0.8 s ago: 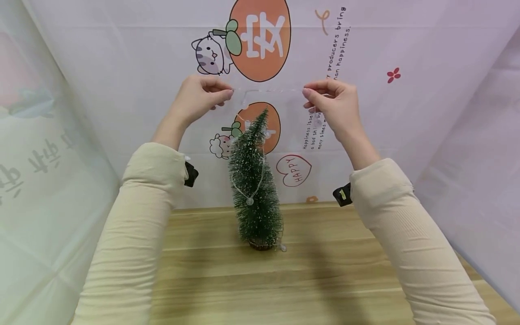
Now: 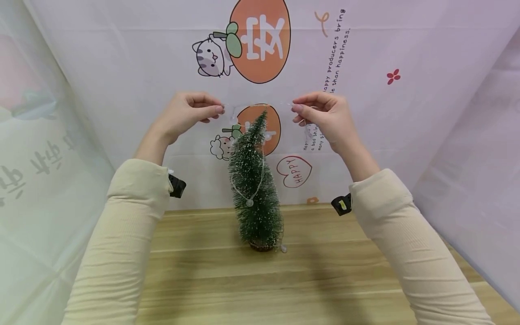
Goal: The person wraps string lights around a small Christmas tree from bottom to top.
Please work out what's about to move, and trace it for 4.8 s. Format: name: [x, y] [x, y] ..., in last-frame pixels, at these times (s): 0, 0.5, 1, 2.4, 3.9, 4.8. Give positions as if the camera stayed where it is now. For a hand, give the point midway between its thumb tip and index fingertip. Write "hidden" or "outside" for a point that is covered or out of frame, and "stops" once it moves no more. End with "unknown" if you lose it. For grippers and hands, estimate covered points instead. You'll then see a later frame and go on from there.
white string lights: [261, 146] [261, 151] [261, 154] [265, 164] [263, 166] [262, 169]
left hand: [229, 109] [226, 127] [229, 139] [248, 146] stops
right hand: [300, 106] [298, 128] [299, 143] [323, 139] [325, 100] [286, 101]

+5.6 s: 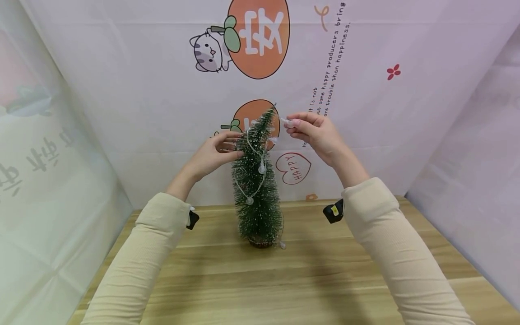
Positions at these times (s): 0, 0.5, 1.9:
right hand: [294, 121] [293, 132] [290, 140]

